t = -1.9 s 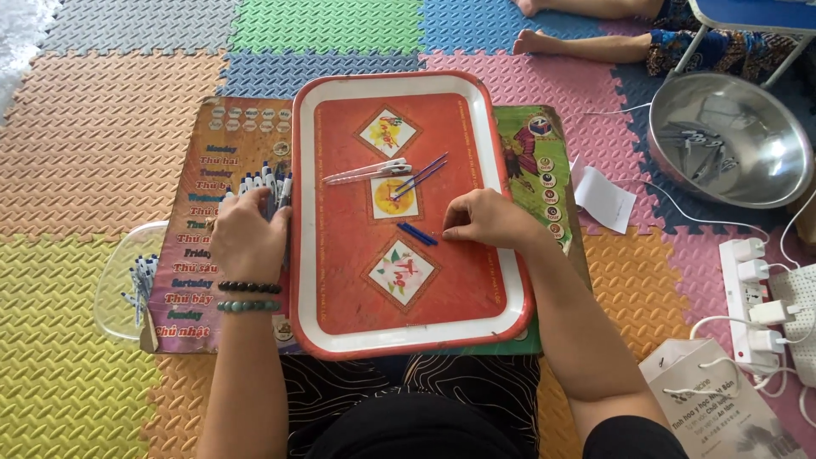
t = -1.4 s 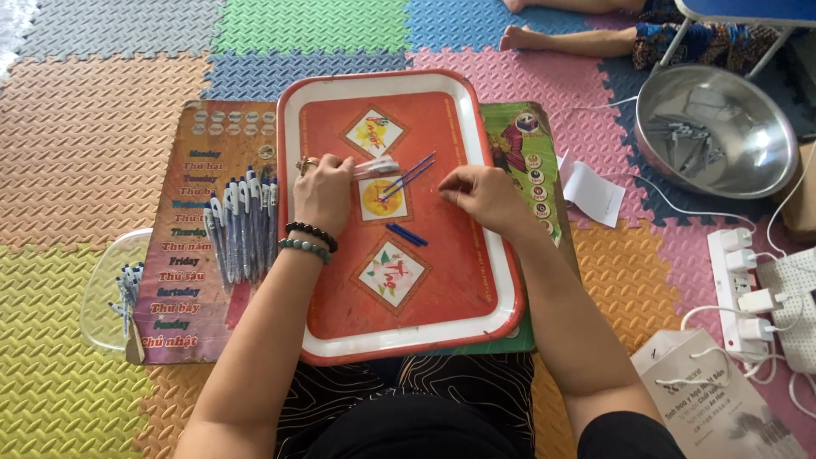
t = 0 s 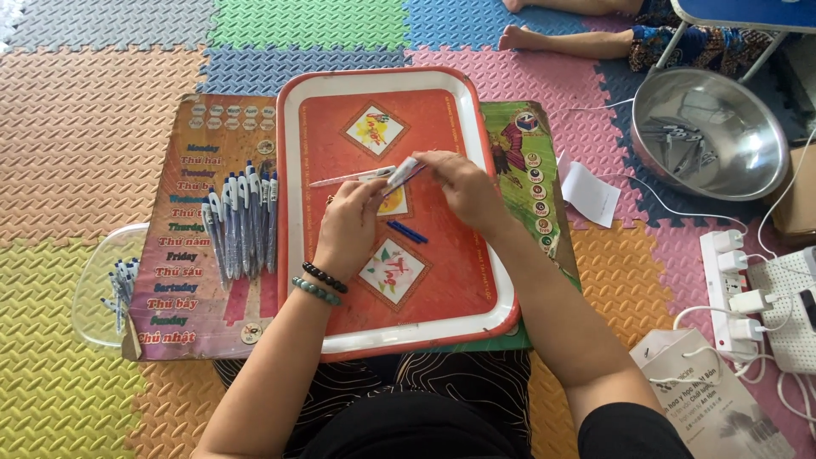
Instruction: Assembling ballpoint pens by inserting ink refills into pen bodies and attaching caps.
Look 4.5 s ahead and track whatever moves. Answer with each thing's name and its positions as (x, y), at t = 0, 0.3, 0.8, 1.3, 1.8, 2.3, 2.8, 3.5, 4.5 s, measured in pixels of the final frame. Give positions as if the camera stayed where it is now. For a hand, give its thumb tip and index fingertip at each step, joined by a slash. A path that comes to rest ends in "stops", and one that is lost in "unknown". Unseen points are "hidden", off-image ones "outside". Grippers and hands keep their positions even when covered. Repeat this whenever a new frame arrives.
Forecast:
clear pen body with white top: (394, 182) (370, 173) (399, 203) (402, 204) (374, 184) (390, 191) (398, 205) stops
blue ink refill: (405, 185) (404, 193) (453, 149) (444, 155) hidden hidden hidden hidden hidden
blue pen cap: (411, 231) (411, 231) (411, 231) (411, 231) (397, 226) (426, 172) (426, 183) (433, 176) (428, 187)
left hand: (380, 196)/(385, 181) (369, 186)/(376, 170) (396, 214)/(405, 197) (397, 215)/(410, 199) (374, 188)/(381, 168) (383, 199)/(388, 178) (393, 208)/(402, 192) stops
right hand: (431, 170)/(414, 158) (416, 191)/(421, 185) (455, 150)/(494, 108) (444, 159)/(468, 115) (405, 236)/(407, 225) (427, 180)/(426, 173) (429, 185)/(430, 177) (443, 164)/(448, 160) (429, 183)/(429, 184)

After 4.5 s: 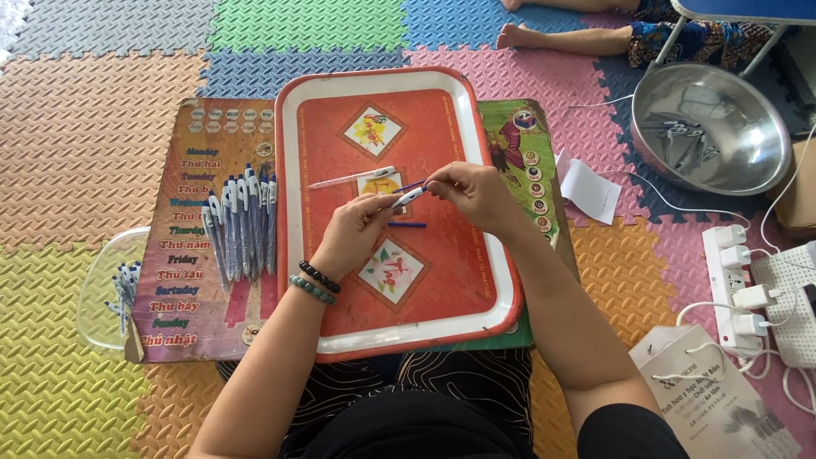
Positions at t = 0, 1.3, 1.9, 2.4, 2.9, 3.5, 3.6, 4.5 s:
left hand: (393, 208)/(402, 192) (395, 210)/(405, 199) (396, 214)/(407, 204) (388, 215)/(400, 206) stops
right hand: (427, 183)/(427, 184) (427, 184)/(433, 205) (427, 194)/(424, 195) (421, 200)/(421, 197) (422, 204)/(422, 203) (423, 200)/(423, 197) (421, 201)/(421, 199) (421, 199)/(416, 194)

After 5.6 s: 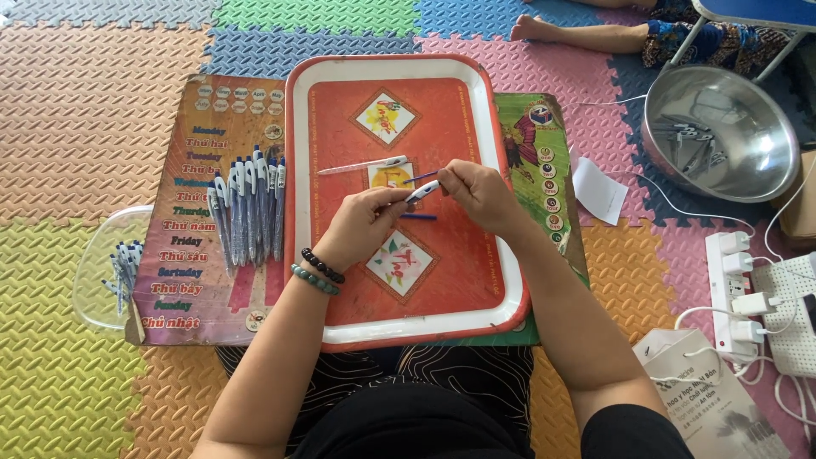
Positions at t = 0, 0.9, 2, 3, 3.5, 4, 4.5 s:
clear pen body with white top: (409, 200) (215, 200) (218, 214) stops
clear pen body with white top: (362, 166) (362, 166) (411, 180) (427, 205) (399, 187) (404, 196) (418, 205)
blue ink refill: (425, 176) (425, 176) (425, 176) (425, 176) (431, 172) (456, 125) (451, 132)
left hand: (406, 202)/(415, 189) (219, 204)/(210, 196) (404, 200)/(407, 176) (416, 222)/(424, 192) (393, 202)/(397, 170) (399, 211)/(406, 185) (409, 220)/(420, 194)
right hand: (441, 172)/(444, 192) (446, 176)/(448, 173) (439, 176)/(438, 160) (447, 167)/(454, 158) (442, 159)/(435, 154) (456, 149)/(464, 121) (444, 157)/(453, 141)

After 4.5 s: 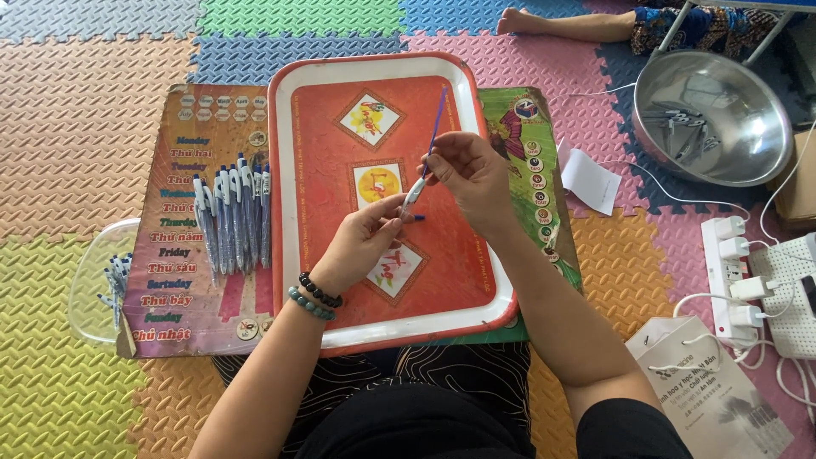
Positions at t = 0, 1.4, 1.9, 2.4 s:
blue pen cap: (414, 217) (428, 177) (429, 173) (426, 182)
right hand: (429, 158)/(437, 141) (433, 170)/(433, 165) (432, 172)/(435, 158) (430, 185)/(424, 179)

